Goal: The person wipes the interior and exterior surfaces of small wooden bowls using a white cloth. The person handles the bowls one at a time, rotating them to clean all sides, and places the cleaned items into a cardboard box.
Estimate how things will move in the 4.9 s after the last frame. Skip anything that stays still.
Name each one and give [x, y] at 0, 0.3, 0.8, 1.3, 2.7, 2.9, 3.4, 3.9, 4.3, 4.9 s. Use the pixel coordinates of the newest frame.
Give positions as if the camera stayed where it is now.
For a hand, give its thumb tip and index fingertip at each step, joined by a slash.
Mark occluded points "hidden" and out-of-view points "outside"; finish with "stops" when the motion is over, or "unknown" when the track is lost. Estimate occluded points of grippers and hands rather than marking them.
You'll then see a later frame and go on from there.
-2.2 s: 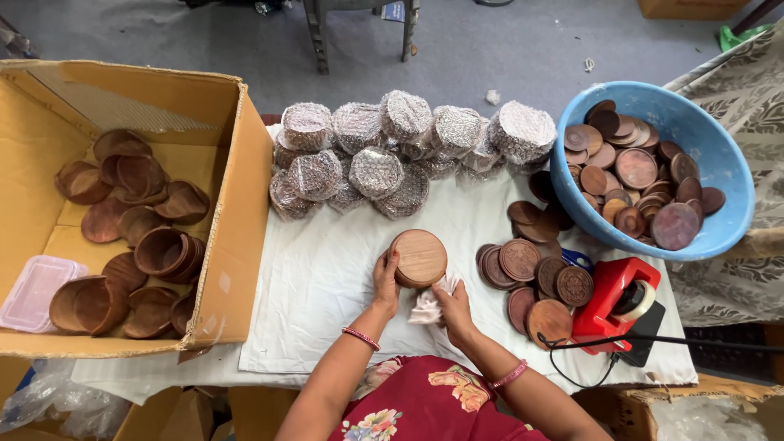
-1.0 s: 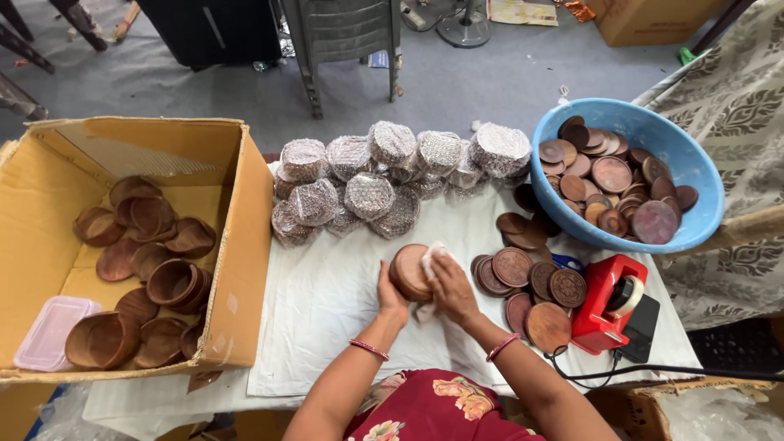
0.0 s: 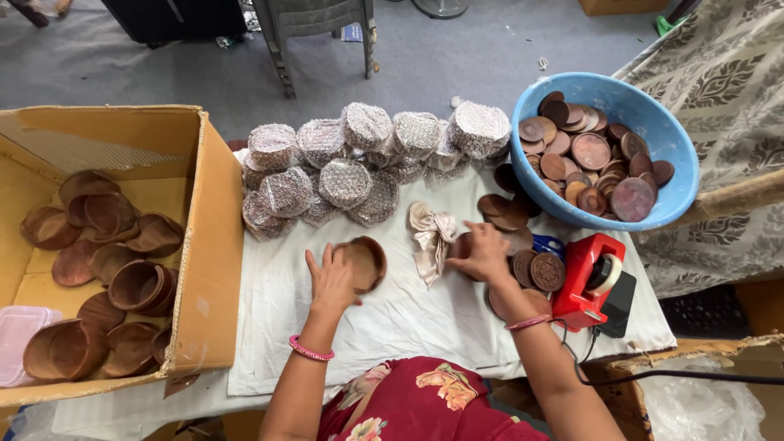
round wooden bowl (coaster holder): [360, 263] [336, 257] stops
white wiping cloth: [430, 239] [430, 239] [402, 257] [402, 295] [397, 280] [384, 257] [396, 266] [400, 282] [392, 265] [395, 267]
carved wooden coaster: [467, 251] [402, 278] [395, 272] [391, 271] [390, 270] [384, 277] [388, 272] stops
left hand: [359, 302]/[348, 263] [385, 247]/[411, 257] [384, 266]/[390, 257] [386, 266]/[392, 259] [379, 261]/[391, 258] [375, 260]/[387, 256] [377, 262]/[390, 258] [380, 262]/[392, 259] [368, 259]/[388, 262] [372, 258]/[391, 261]
right hand: [447, 265]/[466, 221] [398, 285]/[393, 235] [415, 241]/[408, 233] [413, 290]/[403, 281] [403, 288]/[400, 275] [393, 267]/[386, 255] [399, 269]/[400, 262] [403, 291]/[402, 282] [383, 295]/[377, 280] [391, 296]/[380, 281]

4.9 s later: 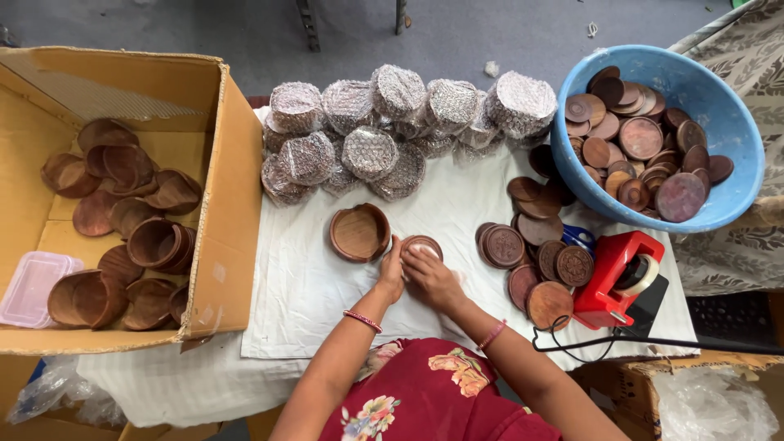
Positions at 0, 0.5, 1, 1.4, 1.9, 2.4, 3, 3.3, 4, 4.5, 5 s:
white wiping cloth: [421, 252] [415, 240] [411, 254] [404, 251] [427, 246] [424, 244] [410, 243] [434, 252] [409, 245] [428, 262] [444, 224]
left hand: [395, 238]/[414, 241] [399, 239]/[414, 235] [393, 237]/[416, 237] [391, 237]/[412, 241] [408, 246]/[415, 237] [409, 246]/[416, 236] [399, 238]/[415, 239] [408, 246]/[418, 240] [397, 235]/[415, 241] [406, 241]/[417, 238] [414, 240]/[431, 234]
right hand: [414, 280]/[403, 263] [426, 252]/[418, 233] [424, 264]/[414, 248] [415, 263]/[406, 248] [434, 266]/[429, 242] [434, 256]/[427, 237] [415, 262]/[409, 241] [441, 263]/[438, 247] [412, 264]/[409, 249] [433, 277]/[429, 264] [442, 229]/[449, 219]

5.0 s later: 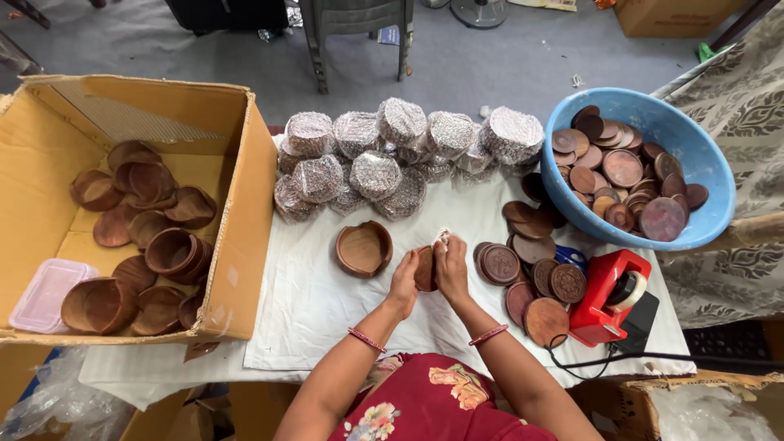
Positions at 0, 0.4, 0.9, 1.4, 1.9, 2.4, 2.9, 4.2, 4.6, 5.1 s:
white wiping cloth: [442, 239] [406, 262] [396, 268] [411, 241] [423, 229] [431, 257] [404, 231] [419, 231] [411, 230] [411, 235]
carved wooden coaster: [425, 267] [413, 268] [407, 264] [408, 263] [419, 262] [418, 249] [407, 258] [418, 262] [414, 261] [411, 257]
left hand: [413, 253]/[429, 248] [398, 239]/[420, 244] [372, 232]/[408, 222] [381, 232]/[420, 227] [404, 234]/[433, 234] [410, 230]/[400, 222] [387, 231]/[426, 228] [403, 235]/[428, 237] [406, 240]/[428, 237] [400, 238]/[423, 235]
right hand: [440, 243]/[447, 235] [415, 275]/[413, 260] [401, 289]/[394, 270] [410, 261]/[414, 232] [428, 242]/[425, 225] [432, 243]/[431, 237] [404, 251]/[406, 223] [422, 235]/[429, 230] [411, 246]/[419, 235] [415, 253]/[412, 233]

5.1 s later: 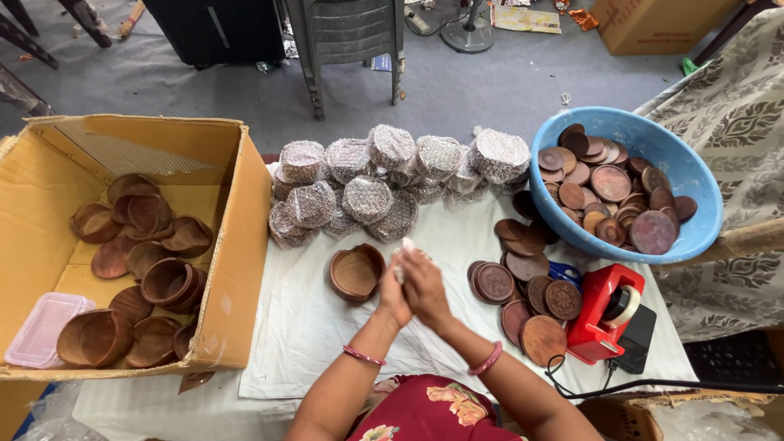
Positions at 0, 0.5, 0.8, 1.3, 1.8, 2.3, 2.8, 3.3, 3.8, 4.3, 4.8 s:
white wiping cloth: [403, 257] [427, 265] [422, 279] [417, 294] [415, 269] [422, 273] [423, 293] [416, 263] [418, 296] [404, 243] [402, 306]
carved wooden coaster: [405, 279] [408, 269] [404, 279] [410, 272] [412, 283] [409, 279] [410, 271] [417, 275] [407, 269] [402, 278] [366, 270]
left hand: [394, 261]/[417, 257] [392, 258]/[409, 249] [401, 253]/[407, 252] [394, 254]/[400, 261] [416, 285]/[409, 276] [414, 280]/[402, 270] [417, 273]/[404, 270] [418, 283]/[408, 269] [412, 264]/[406, 256] [393, 257]/[402, 260] [366, 268]/[355, 256]
right hand: [408, 276]/[405, 256] [427, 261]/[420, 266] [427, 259]/[422, 271] [427, 265]/[413, 269] [421, 280]/[419, 272] [426, 274]/[424, 270] [426, 265]/[418, 269] [424, 271]/[426, 264] [429, 264]/[416, 271] [402, 274]/[402, 254] [420, 307]/[418, 297]

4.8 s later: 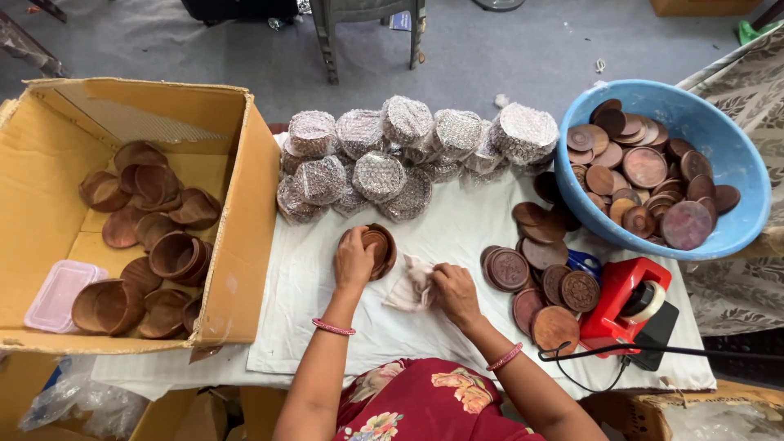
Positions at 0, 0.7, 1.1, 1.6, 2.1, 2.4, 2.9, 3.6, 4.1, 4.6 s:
round wooden bowl (coaster holder): [369, 252] [377, 238] [379, 240] [357, 250] stops
white wiping cloth: [410, 283] [538, 205] [550, 192] [459, 244] [417, 281] [434, 287] [447, 290] [434, 263] [411, 267] [416, 251]
plain wooden coaster: [528, 214] [537, 207] [547, 204] [455, 279] [424, 291] [430, 285] [452, 284] [416, 281] [400, 285] [407, 271]
left hand: [375, 243]/[364, 230] [377, 254]/[372, 236] [383, 254]/[376, 237] [437, 250]/[462, 247] [391, 248]/[440, 248] [405, 254]/[427, 242] [418, 261]/[443, 252] [405, 255]/[429, 251] [394, 256]/[419, 253] [398, 236]/[424, 234]
right hand: [428, 285]/[427, 275] [527, 220]/[550, 201] [554, 215]/[560, 190] [469, 260]/[466, 239] [433, 296]/[426, 278] [445, 314]/[443, 293] [447, 323]/[439, 304] [441, 290]/[432, 272] [419, 275]/[417, 251] [412, 280]/[400, 266]

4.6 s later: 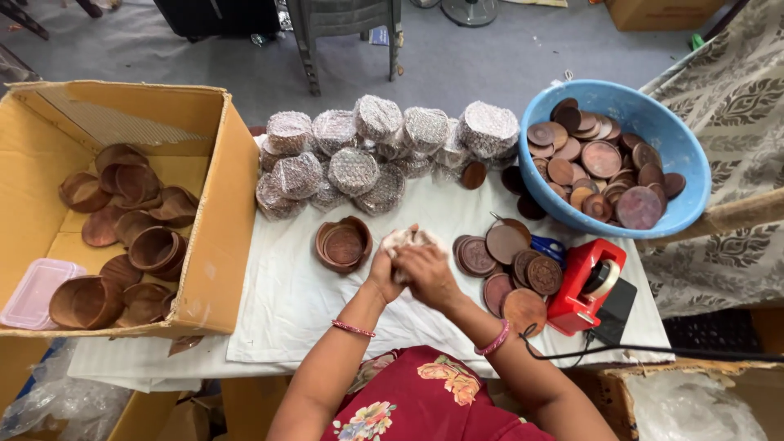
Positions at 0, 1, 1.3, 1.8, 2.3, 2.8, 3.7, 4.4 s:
white wiping cloth: [410, 244] [406, 264] [421, 229] [425, 228] [421, 232] [420, 234] [405, 245] [429, 264]
plain wooden coaster: [403, 263] [407, 246] [418, 252] [417, 254] [415, 251] [402, 240] [416, 255] [414, 268]
left hand: [392, 233]/[416, 230] [390, 230]/[406, 220] [406, 226]/[425, 216] [405, 232]/[426, 230] [400, 231]/[421, 230] [389, 227]/[402, 214] [400, 238]/[421, 231] [395, 252]/[411, 254]
right hand: [408, 272]/[396, 259] [412, 284]/[408, 267] [428, 225]/[435, 216] [420, 244]/[420, 231] [417, 256]/[414, 241] [420, 261]/[416, 242] [418, 259]/[412, 244] [430, 281]/[428, 270]

